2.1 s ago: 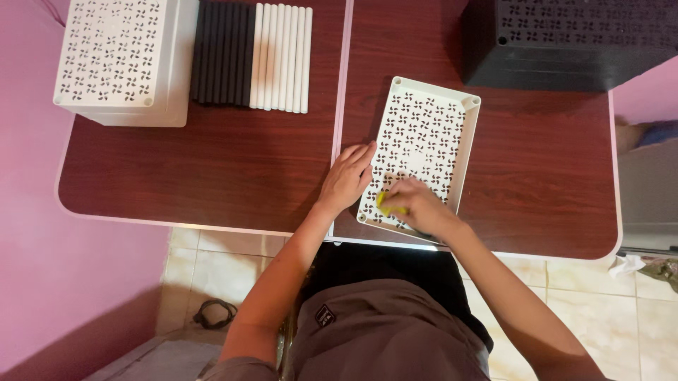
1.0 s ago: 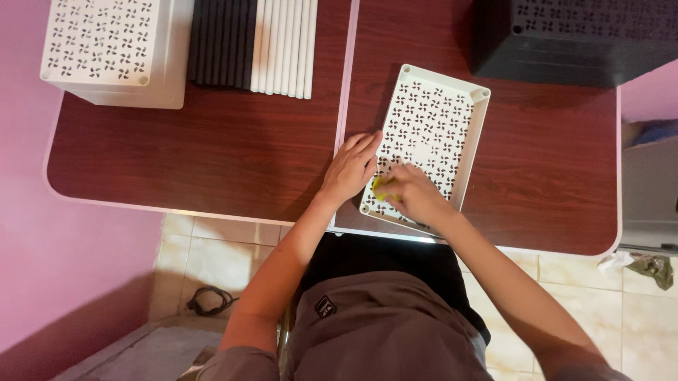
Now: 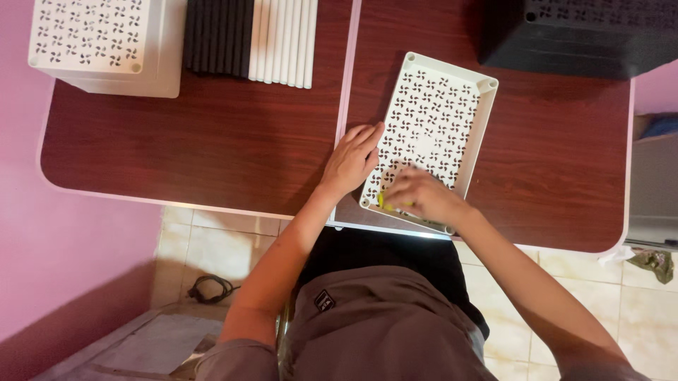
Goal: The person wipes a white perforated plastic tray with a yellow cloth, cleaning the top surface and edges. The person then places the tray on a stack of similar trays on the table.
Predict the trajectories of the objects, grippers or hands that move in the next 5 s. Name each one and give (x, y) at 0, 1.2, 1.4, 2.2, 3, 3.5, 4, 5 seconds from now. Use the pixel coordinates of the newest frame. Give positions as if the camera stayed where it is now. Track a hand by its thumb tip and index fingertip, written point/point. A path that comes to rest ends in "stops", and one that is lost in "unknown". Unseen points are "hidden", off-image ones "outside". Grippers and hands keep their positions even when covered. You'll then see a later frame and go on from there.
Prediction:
white perforated plastic tray: (428, 142) (435, 155) (436, 154) (436, 154) (432, 155) (430, 154) stops
yellow and black cloth: (388, 201) (414, 127) (433, 90) (423, 82) (442, 92) (421, 129) (417, 134) (407, 172)
left hand: (377, 151)/(380, 123) (394, 128)/(398, 97) (396, 127)/(399, 97) (394, 127)/(398, 96) (391, 124)/(396, 96) stops
right hand: (394, 211)/(384, 205) (415, 129)/(412, 122) (432, 91)/(429, 82) (422, 87)/(418, 76) (445, 100)/(439, 87) (428, 138)/(419, 124) (421, 146)/(414, 133) (408, 185)/(400, 173)

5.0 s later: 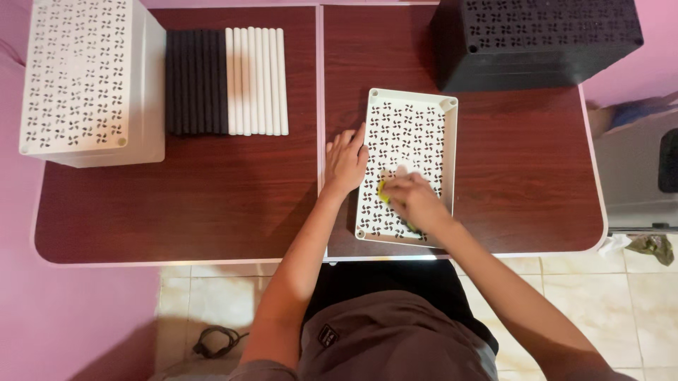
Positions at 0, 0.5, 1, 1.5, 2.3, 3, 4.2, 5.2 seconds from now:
white perforated plastic tray: (406, 167) (406, 166) (407, 167) (406, 166) (406, 165) (411, 167) (409, 163) (422, 162)
yellow and black cloth: (388, 192) (384, 211) (388, 207) (396, 168) (401, 201) (409, 116) (404, 207) (432, 178)
left hand: (363, 149)/(363, 124) (364, 147)/(363, 123) (364, 147)/(363, 123) (361, 148)/(362, 124) (362, 147)/(362, 122) (365, 148)/(366, 123) (364, 143)/(364, 118) (376, 174)/(385, 167)
right hand: (391, 204)/(381, 194) (391, 223)/(381, 217) (393, 218)/(380, 210) (395, 176)/(387, 167) (404, 213)/(393, 206) (411, 117)/(405, 111) (408, 218)/(401, 212) (430, 181)/(427, 167)

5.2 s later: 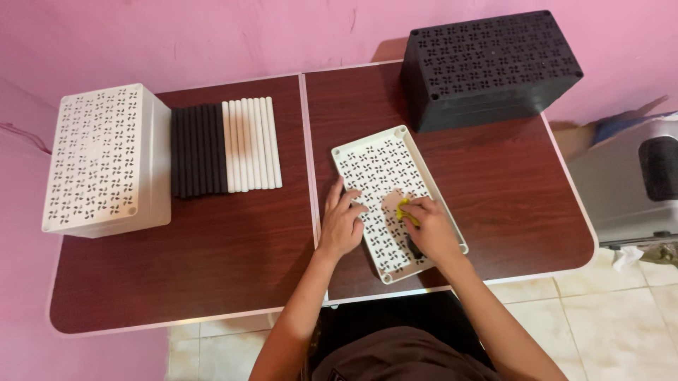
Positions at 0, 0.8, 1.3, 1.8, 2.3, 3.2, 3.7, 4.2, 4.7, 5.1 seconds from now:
white perforated plastic tray: (397, 202) (394, 206) (386, 206) (384, 206) (387, 208) (388, 206) (384, 206) (386, 210) (388, 209) (392, 212)
yellow and black cloth: (408, 216) (421, 219) (340, 204) (325, 206) (336, 199) (351, 199) (323, 198) (326, 199) (328, 214) (342, 195)
left hand: (357, 218)/(365, 210) (402, 254)/(399, 247) (319, 210)/(313, 187) (317, 211)/(312, 189) (318, 211)/(314, 191) (317, 212)/(314, 192) (316, 211)/(311, 191) (319, 213)/(315, 193) (319, 212)/(314, 192) (322, 212)/(320, 195)
right hand: (406, 219)/(402, 207) (415, 217)/(414, 204) (343, 211)/(335, 201) (327, 214)/(321, 205) (340, 206)/(333, 200) (355, 205)/(350, 198) (328, 205)/(322, 201) (328, 205)/(322, 198) (332, 223)/(325, 213) (345, 199)/(340, 192)

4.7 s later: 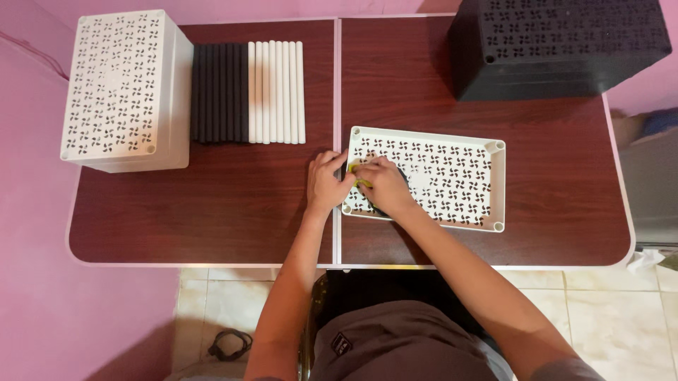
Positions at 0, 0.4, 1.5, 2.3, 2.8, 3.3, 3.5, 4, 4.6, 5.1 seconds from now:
yellow and black cloth: (359, 176) (376, 157) (480, 158) (461, 159) (463, 158) (478, 153) (429, 155) (457, 155) (360, 166) (363, 166)
left hand: (350, 173)/(347, 151) (353, 173)/(353, 154) (355, 175)/(365, 159) (357, 179)/(366, 179) (361, 181)/(365, 182) (364, 179)/(366, 181) (361, 181)/(365, 181) (358, 182)/(364, 168) (353, 183)/(349, 159) (356, 181)/(354, 161)
right hand: (362, 186)/(356, 174) (379, 161)/(374, 154) (476, 167)/(472, 160) (454, 175)/(462, 156) (455, 173)/(466, 153) (468, 168)/(478, 149) (425, 173)/(426, 158) (458, 169)/(452, 153) (367, 179)/(354, 166) (366, 172)/(358, 161)

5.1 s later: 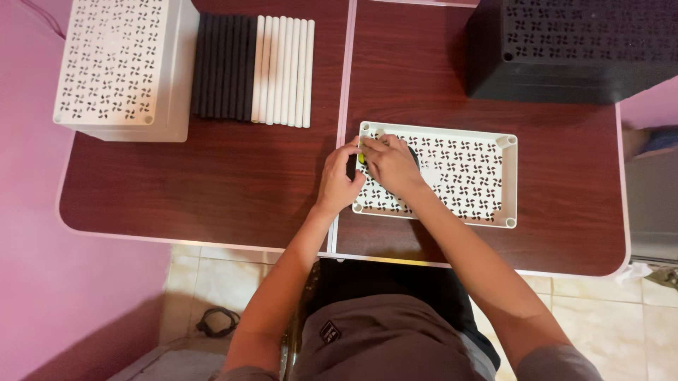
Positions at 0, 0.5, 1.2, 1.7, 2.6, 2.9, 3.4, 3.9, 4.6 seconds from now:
yellow and black cloth: (367, 156) (391, 142) (412, 140) (378, 139) (423, 135) (489, 138) (497, 144) (448, 139) (412, 137)
left hand: (358, 171)/(358, 150) (359, 172)/(361, 151) (362, 173)/(361, 156) (363, 171)/(364, 156) (367, 168)/(370, 156) (367, 171)/(370, 158) (367, 169)/(369, 157) (365, 169)/(367, 157) (363, 169)/(362, 156)
right hand: (369, 162)/(361, 151) (391, 158)/(388, 137) (415, 149)/(409, 140) (380, 152)/(376, 137) (421, 153)/(420, 135) (485, 150)/(488, 137) (491, 158)/(495, 146) (443, 154)/(444, 141) (411, 153)/(409, 133)

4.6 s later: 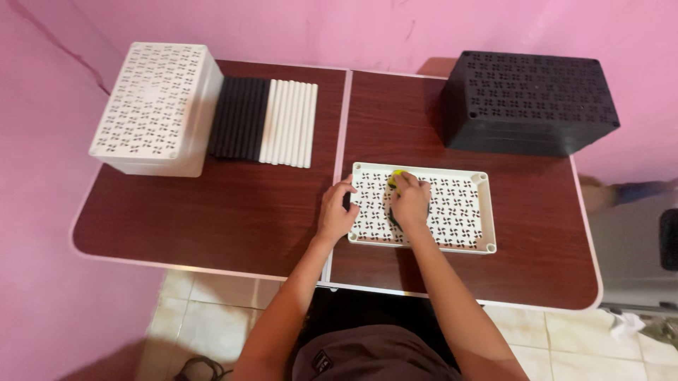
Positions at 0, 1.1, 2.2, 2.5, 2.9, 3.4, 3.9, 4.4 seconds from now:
yellow and black cloth: (397, 180) (380, 167) (375, 164) (388, 163) (452, 172) (383, 164) (478, 175) (481, 195)
left hand: (353, 204)/(352, 191) (347, 204)/(346, 194) (374, 220)/(362, 194) (371, 219)/(363, 196) (383, 230)/(364, 195) (388, 230)/(368, 194) (391, 229)/(371, 194) (438, 252)/(419, 197)
right hand: (397, 193)/(395, 176) (384, 183)/(376, 177) (381, 180)/(365, 172) (393, 182)/(379, 175) (452, 188)/(444, 181) (385, 182)/(375, 173) (475, 189)/(471, 182) (485, 206)/(478, 190)

